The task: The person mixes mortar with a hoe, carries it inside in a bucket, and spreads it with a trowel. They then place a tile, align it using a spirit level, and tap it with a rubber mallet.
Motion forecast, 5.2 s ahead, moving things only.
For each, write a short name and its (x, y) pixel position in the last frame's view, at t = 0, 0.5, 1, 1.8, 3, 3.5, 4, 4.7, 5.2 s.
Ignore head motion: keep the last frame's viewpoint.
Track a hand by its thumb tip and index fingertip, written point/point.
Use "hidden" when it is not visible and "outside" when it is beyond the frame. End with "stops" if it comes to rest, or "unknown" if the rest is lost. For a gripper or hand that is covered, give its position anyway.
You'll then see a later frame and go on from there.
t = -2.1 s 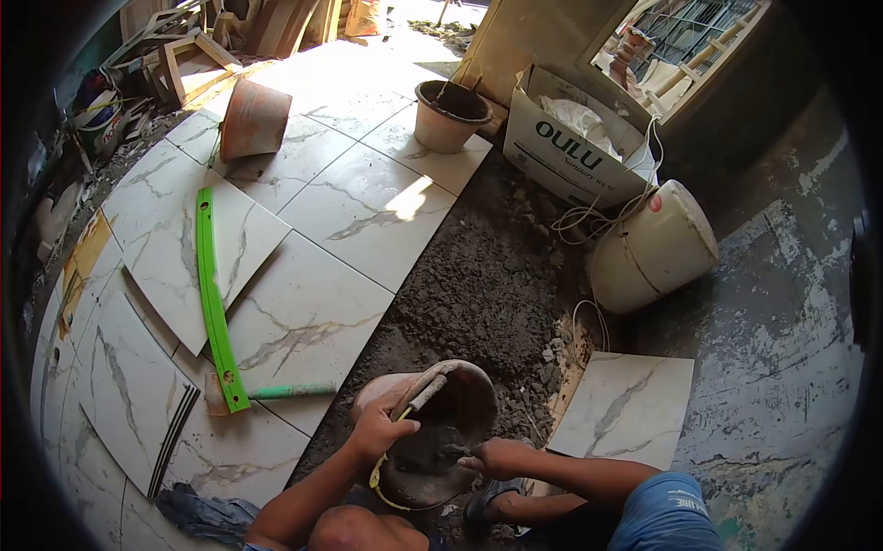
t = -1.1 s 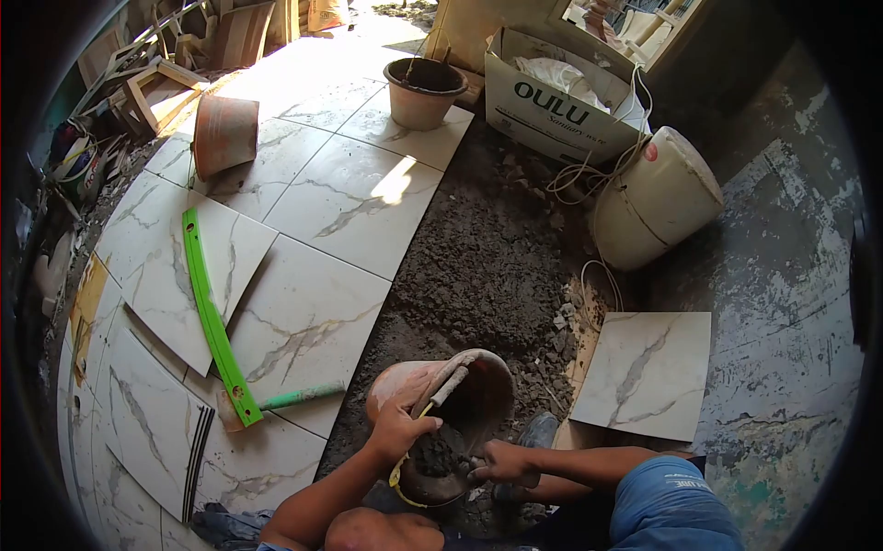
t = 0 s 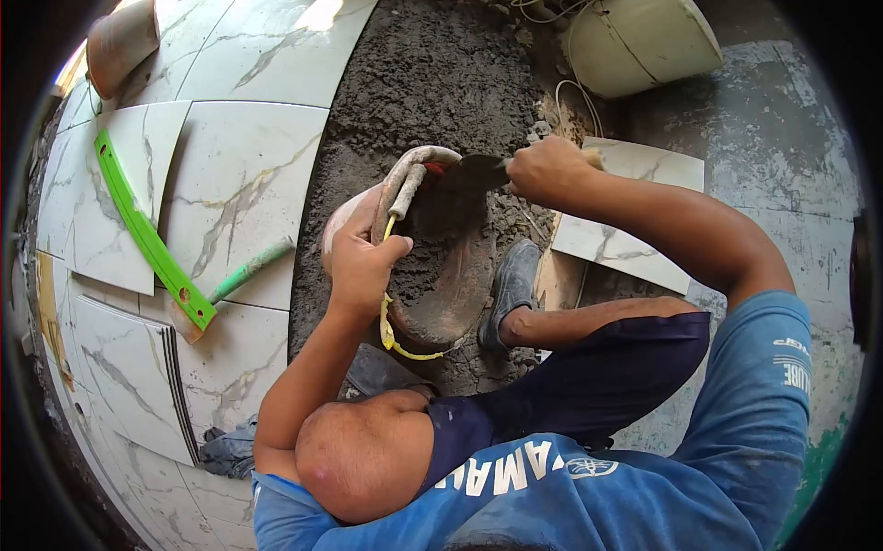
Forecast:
pinkish mortar bucket with yellow wire handle: (414, 248) (406, 249) (377, 274) stops
steel trowel with wooden handle: (488, 169) (438, 286) (567, 180) (513, 118) (514, 63) (493, 99) (507, 44) (513, 48) (522, 110)
left hand: (408, 247)/(400, 189) (364, 263)/(349, 211) (316, 316)/(305, 273) (237, 399)/(204, 389) (251, 440)/(218, 436) (258, 433)/(226, 426) (267, 448)/(231, 440) (267, 443)/(230, 434) (259, 415)/(243, 409)
right hand: (518, 193)/(530, 188) (479, 305)/(488, 287) (600, 214)/(609, 220) (539, 134)/(545, 136) (532, 74)/(543, 85) (522, 97)/(530, 99) (527, 56)/(534, 58) (520, 60)/(528, 77) (539, 127)/(546, 134)

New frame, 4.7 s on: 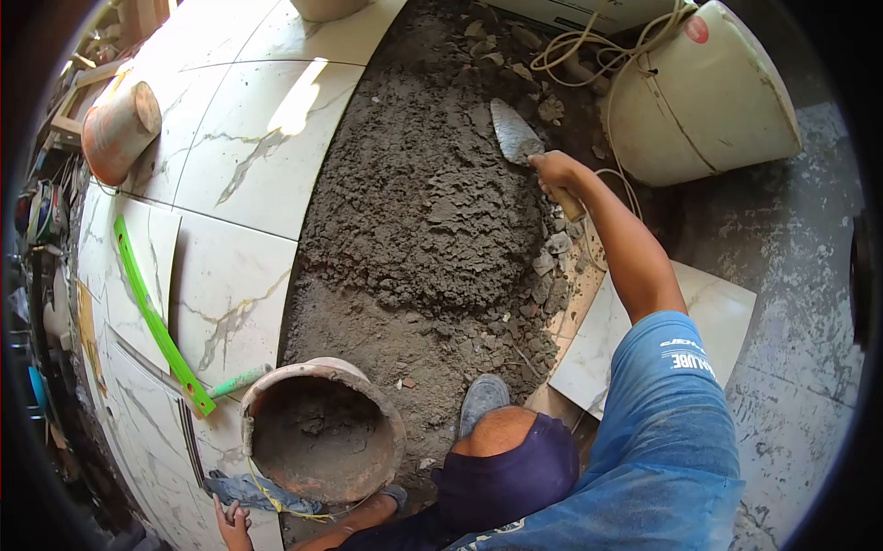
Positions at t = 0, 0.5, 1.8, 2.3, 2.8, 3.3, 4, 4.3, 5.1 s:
pinkish mortar bucket with yellow wire handle: (323, 431) (323, 431) (323, 431) (323, 431) (323, 431) (338, 430) (366, 418) (371, 413) (318, 429)
steel trowel with wooden handle: (521, 141) (522, 236) (376, 239) (484, 160) (540, 153) (391, 382) (397, 374) (398, 429) (593, 114)
left hand: (239, 512)/(217, 496) (232, 499)/(225, 488) (222, 484)/(199, 464) (222, 491)/(201, 473) (227, 493)/(211, 475) (276, 457)/(273, 419) (330, 442)/(308, 399) (336, 437)/(312, 395) (263, 447)/(261, 428)
right hand: (530, 159)/(540, 182) (538, 263)/(551, 266) (376, 262)/(376, 283) (509, 181)/(522, 181) (542, 176)/(555, 184) (452, 388)/(460, 375) (437, 386)/(444, 379) (440, 442)/(444, 433) (619, 161)/(623, 155)

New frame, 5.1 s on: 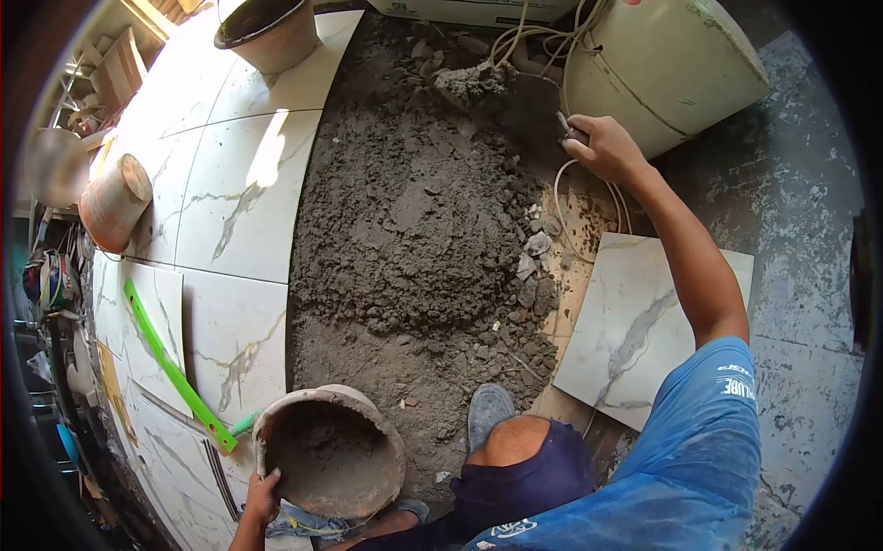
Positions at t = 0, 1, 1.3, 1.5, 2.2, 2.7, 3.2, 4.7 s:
pinkish mortar bucket with yellow wire handle: (330, 453) (330, 449) (330, 454) (330, 455) (359, 429) (367, 427) (329, 449) (335, 456)
steel trowel with wooden handle: (531, 110) (505, 126) (445, 131) (458, 133) (373, 381) (386, 455) (388, 287) (379, 152)
left hand: (279, 473)/(276, 456) (279, 462)/(269, 453) (280, 473)/(274, 461) (279, 475)/(273, 460) (304, 460)/(295, 426) (318, 451)/(305, 410) (275, 472)/(269, 447) (277, 475)/(273, 453)
right hand: (566, 152)/(572, 144) (520, 153)/(529, 172) (453, 156)/(454, 176) (467, 159)/(477, 179) (448, 370)/(460, 355) (422, 461)/(431, 448) (486, 297)/(504, 295) (439, 158)/(460, 165)

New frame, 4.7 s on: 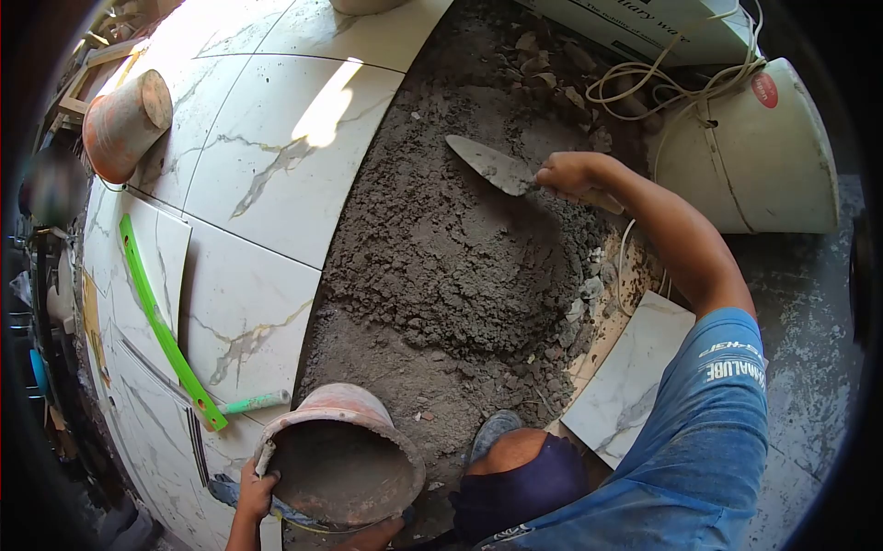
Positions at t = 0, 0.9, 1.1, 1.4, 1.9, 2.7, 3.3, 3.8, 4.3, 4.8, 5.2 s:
pinkish mortar bucket with yellow wire handle: (339, 460) (335, 459) (336, 458) (321, 529) outside hidden hidden hidden hidden hidden hidden
steel trowel with wooden handle: (505, 171) (491, 311) (499, 340) (370, 520) outside hidden hidden hidden hidden hidden hidden
white marble-pattern tile with thick grey vein: (642, 379) (642, 379) (642, 379) (642, 379) (642, 379) (642, 379) (641, 390) (641, 396) (647, 404) (700, 406) (760, 287)
left hand: (279, 478)/(274, 452) (285, 496)/(279, 475) (280, 500)/(275, 490) outside unknown
right hand: (538, 181)/(555, 195) (534, 300)/(544, 296) (550, 331)/(566, 325) (446, 500)/(453, 485) (293, 401)/(244, 365) (456, 239)/(474, 170) unknown

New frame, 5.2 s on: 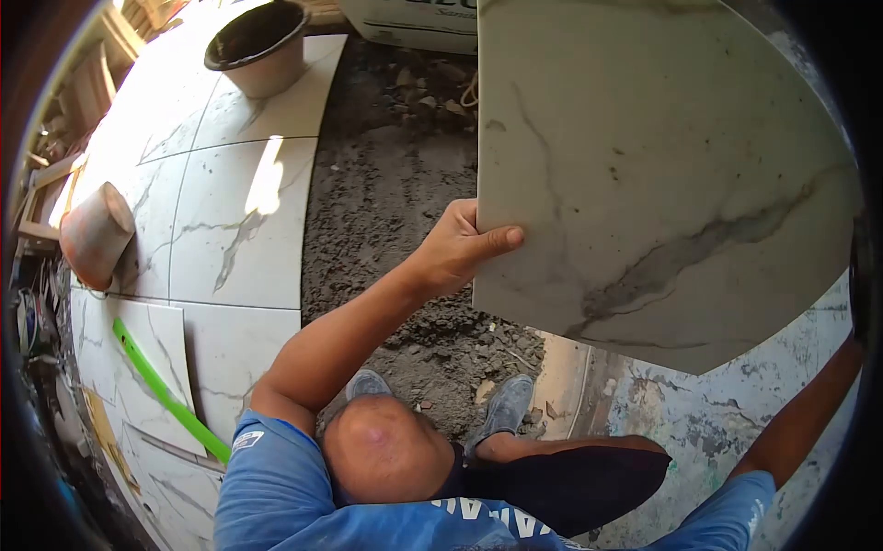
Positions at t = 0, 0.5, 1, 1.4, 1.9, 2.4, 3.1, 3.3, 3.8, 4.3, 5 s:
white marble-pattern tile with thick grey vein: (655, 186) (412, 242) (400, 222) (397, 222) (392, 228) (388, 220) stops
left hand: (516, 238)/(532, 227) (326, 237)/(319, 234) (320, 225)/(304, 220) (313, 234)/(306, 234) (302, 285)/(300, 239) unknown

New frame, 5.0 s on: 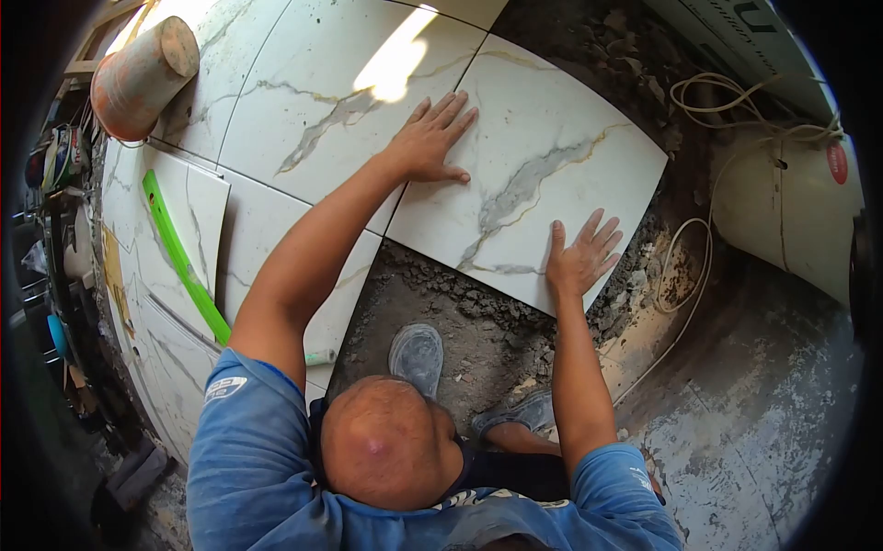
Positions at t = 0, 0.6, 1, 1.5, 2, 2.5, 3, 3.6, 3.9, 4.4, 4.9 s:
bright green spirit level: (181, 267) (181, 267) (181, 267) (181, 267) (181, 267) (181, 267) (181, 267) (181, 267) (181, 267) (181, 267) (194, 286)
left hand: (463, 165)/(469, 100) (441, 184)/(457, 122) unknown
right hand: (555, 221)/(603, 209) (544, 225)/(592, 210) (468, 210)/(511, 175) (519, 187)/(572, 169) (535, 191)/(596, 172) (579, 200)/(634, 191) (590, 176)/(643, 170) (607, 153)/(653, 147) (589, 186)/(633, 178) (544, 258)/(588, 247) (533, 257)/(579, 239)

